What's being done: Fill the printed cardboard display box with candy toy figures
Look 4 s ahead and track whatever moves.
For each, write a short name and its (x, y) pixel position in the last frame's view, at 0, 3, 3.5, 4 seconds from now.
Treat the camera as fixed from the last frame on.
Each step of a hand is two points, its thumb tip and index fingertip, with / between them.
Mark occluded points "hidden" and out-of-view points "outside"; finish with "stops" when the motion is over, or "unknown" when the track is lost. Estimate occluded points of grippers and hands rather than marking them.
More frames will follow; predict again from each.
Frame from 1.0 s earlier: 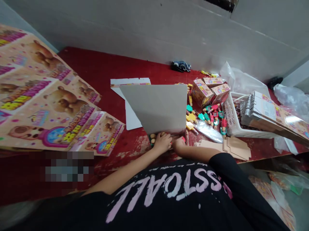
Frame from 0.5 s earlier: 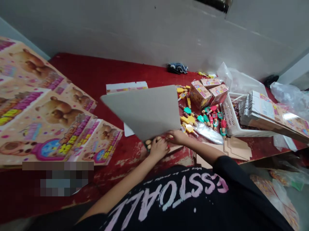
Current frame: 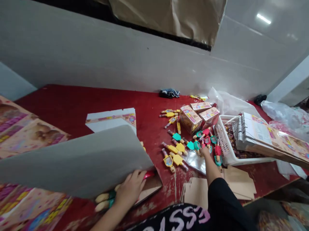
printed cardboard display box: (97, 170) (111, 175) (99, 177) (107, 173)
red candy toy figure: (207, 141) (156, 178) (151, 177) (152, 187)
left hand: (143, 179)/(145, 174) (152, 178)/(158, 173) (146, 182)/(150, 171) (131, 205)/(135, 196)
right hand: (197, 145)/(200, 145) (156, 194)/(155, 191) (157, 176)/(162, 175) (167, 173)/(170, 161)

